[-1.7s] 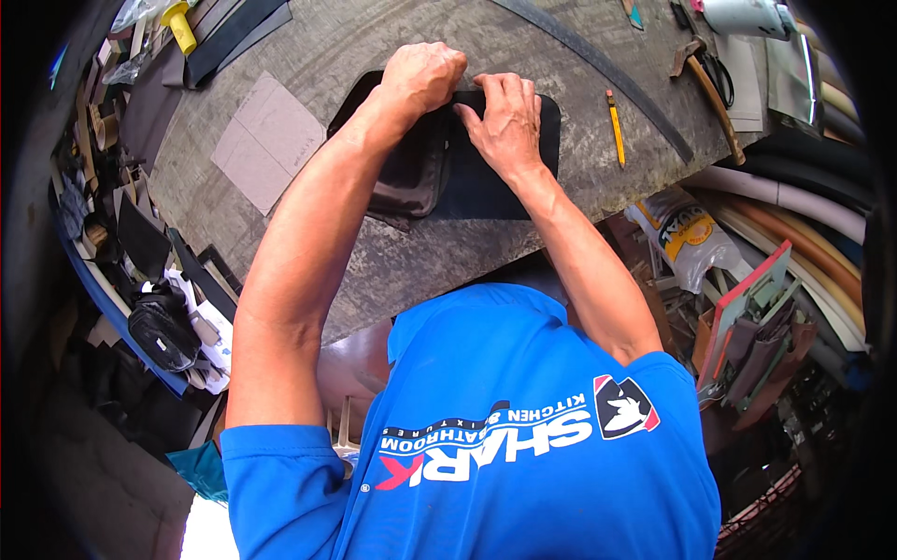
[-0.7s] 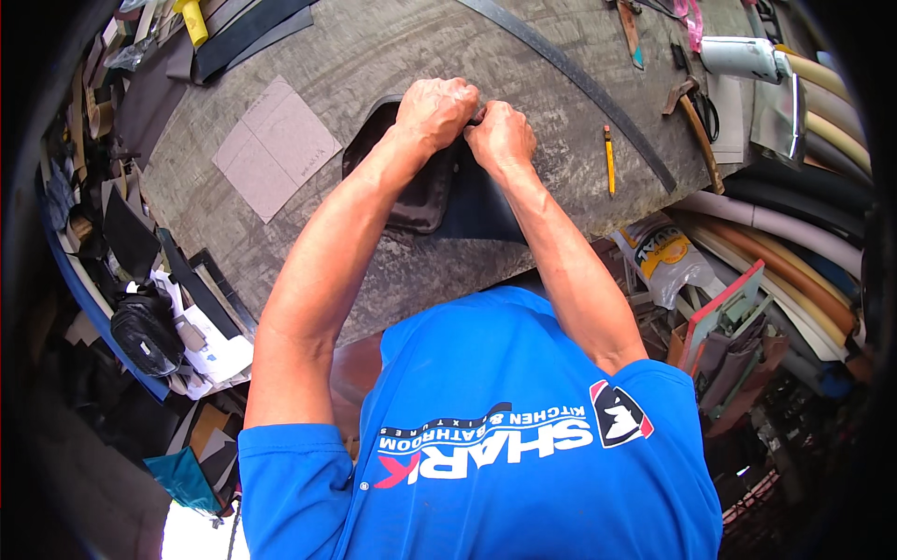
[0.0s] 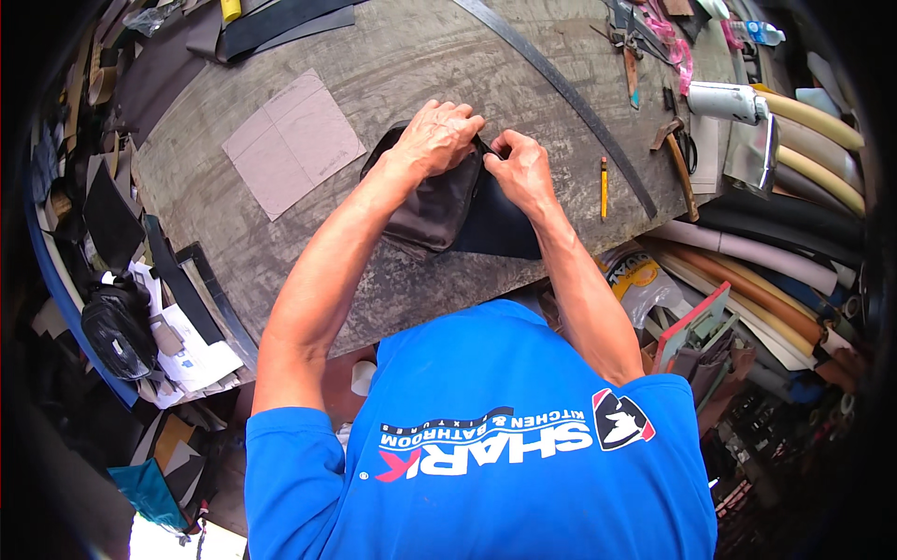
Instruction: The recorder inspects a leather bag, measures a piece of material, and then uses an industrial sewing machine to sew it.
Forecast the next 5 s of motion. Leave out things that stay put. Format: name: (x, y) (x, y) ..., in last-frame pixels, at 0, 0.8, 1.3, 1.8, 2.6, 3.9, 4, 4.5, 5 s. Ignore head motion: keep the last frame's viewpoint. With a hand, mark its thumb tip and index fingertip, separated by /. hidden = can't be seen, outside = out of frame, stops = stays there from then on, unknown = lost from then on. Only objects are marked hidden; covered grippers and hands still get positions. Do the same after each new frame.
black leather bag with gray lining: (451, 207) (475, 317) (457, 405) (428, 490) (450, 529) (504, 535) (508, 536) (530, 517) (574, 496)
left hand: (472, 138)/(471, 127) (482, 254)/(481, 242) (427, 392)/(422, 394) (391, 491)/(391, 492) (451, 532)/(451, 533) (513, 540)/(513, 541) (514, 537)/(515, 537) (536, 517)/(537, 517) (585, 495)/(586, 493)
right hand: (491, 157)/(497, 152) (503, 246)/(499, 232) (433, 374)/(423, 370) (378, 482)/(359, 495) (402, 484)/(399, 477) (495, 531)/(497, 532) (496, 527)/(498, 526) (456, 493)/(451, 492) (549, 489)/(549, 488)

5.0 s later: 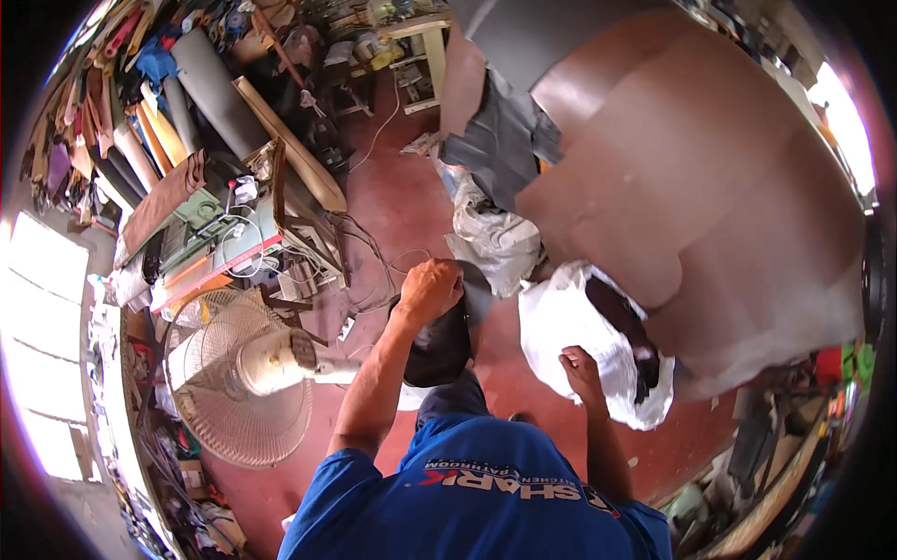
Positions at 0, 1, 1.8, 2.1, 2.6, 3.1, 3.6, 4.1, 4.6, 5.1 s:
black leather bag with gray lining: (444, 330) (341, 138) (331, 41) (340, 23) (371, 12) (379, 13) stops
left hand: (460, 285)/(457, 281) (346, 127)/(345, 129) (342, 34)/(343, 35) (351, 19)/(351, 21) (377, 9)/(377, 10) (388, 11)/(389, 12) (392, 7)/(395, 8) stops
right hand: (562, 356)/(565, 352) (441, 152)/(447, 154) (440, 79)/(440, 85) (430, 71)/(431, 78) (394, 78)/(396, 84) (379, 64)/(386, 70) (383, 39)/(387, 39) (387, 21)/(392, 19) (390, 15)/(393, 12) (398, 14)/(403, 10)

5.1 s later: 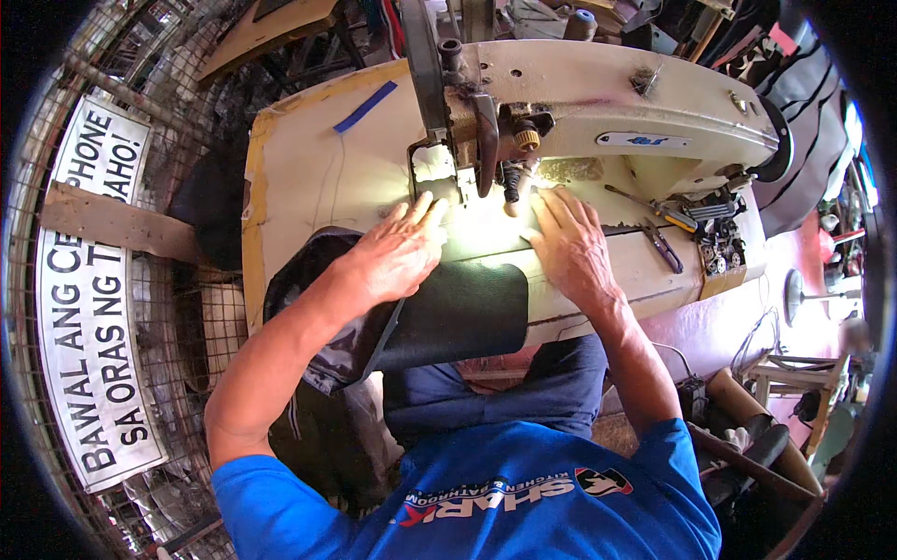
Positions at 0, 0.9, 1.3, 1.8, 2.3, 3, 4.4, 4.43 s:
black leather bag with gray lining: (404, 308) (433, 288) (441, 292) (449, 312) (462, 290) (445, 301) (464, 298) (465, 297)
left hand: (422, 258)/(433, 238) (437, 217)/(436, 214) (444, 216)/(444, 215) (447, 254)/(440, 248) (456, 219)/(451, 215) (411, 262)/(408, 255) (438, 233)/(428, 230) (437, 233)/(428, 229)
right hand: (529, 236)/(534, 201) (532, 265)/(529, 232) (504, 283)/(508, 242) (560, 259)/(566, 244) (508, 323)/(499, 298) (443, 353)/(450, 306) (479, 344)/(484, 318) (480, 346)/(485, 318)

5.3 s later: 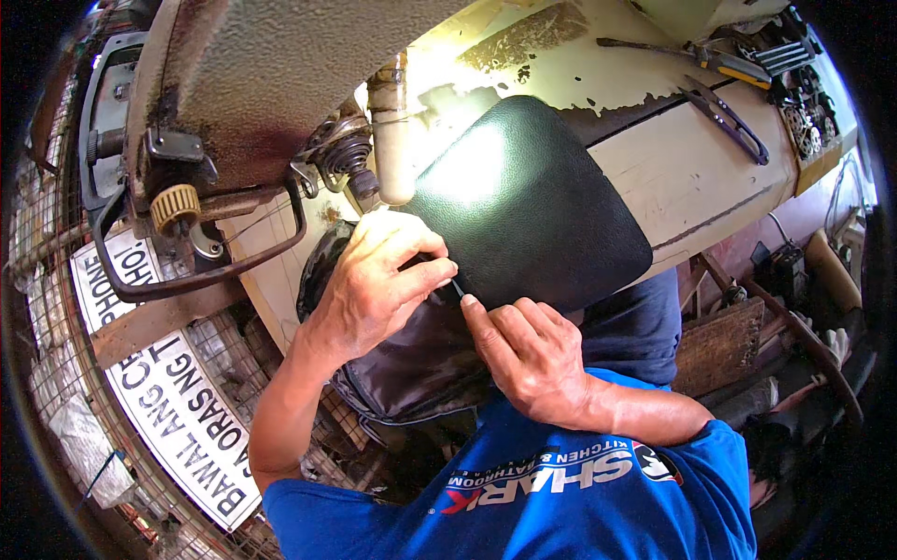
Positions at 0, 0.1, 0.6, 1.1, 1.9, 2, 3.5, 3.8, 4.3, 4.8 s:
black leather bag with gray lining: (469, 259) (471, 258) (473, 260) (476, 267) (463, 290) (457, 275) (456, 278) (454, 276) (456, 274) (457, 269)
left hand: (440, 281)/(446, 267) (444, 283)/(450, 269) (456, 278)/(451, 265) (463, 270)/(453, 261) (470, 260)/(460, 237) (428, 244)/(411, 208) (401, 191)/(397, 178) (411, 184)/(406, 173) (419, 186)/(409, 176) (421, 176)/(417, 164)

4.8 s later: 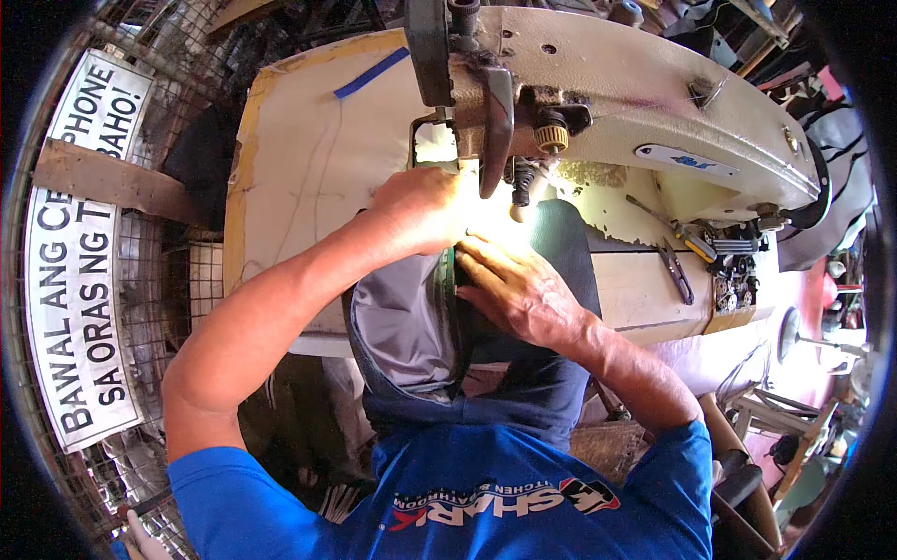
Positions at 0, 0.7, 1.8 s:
left hand: (459, 213)/(457, 203) (427, 219)/(408, 205) (443, 204)/(439, 192)

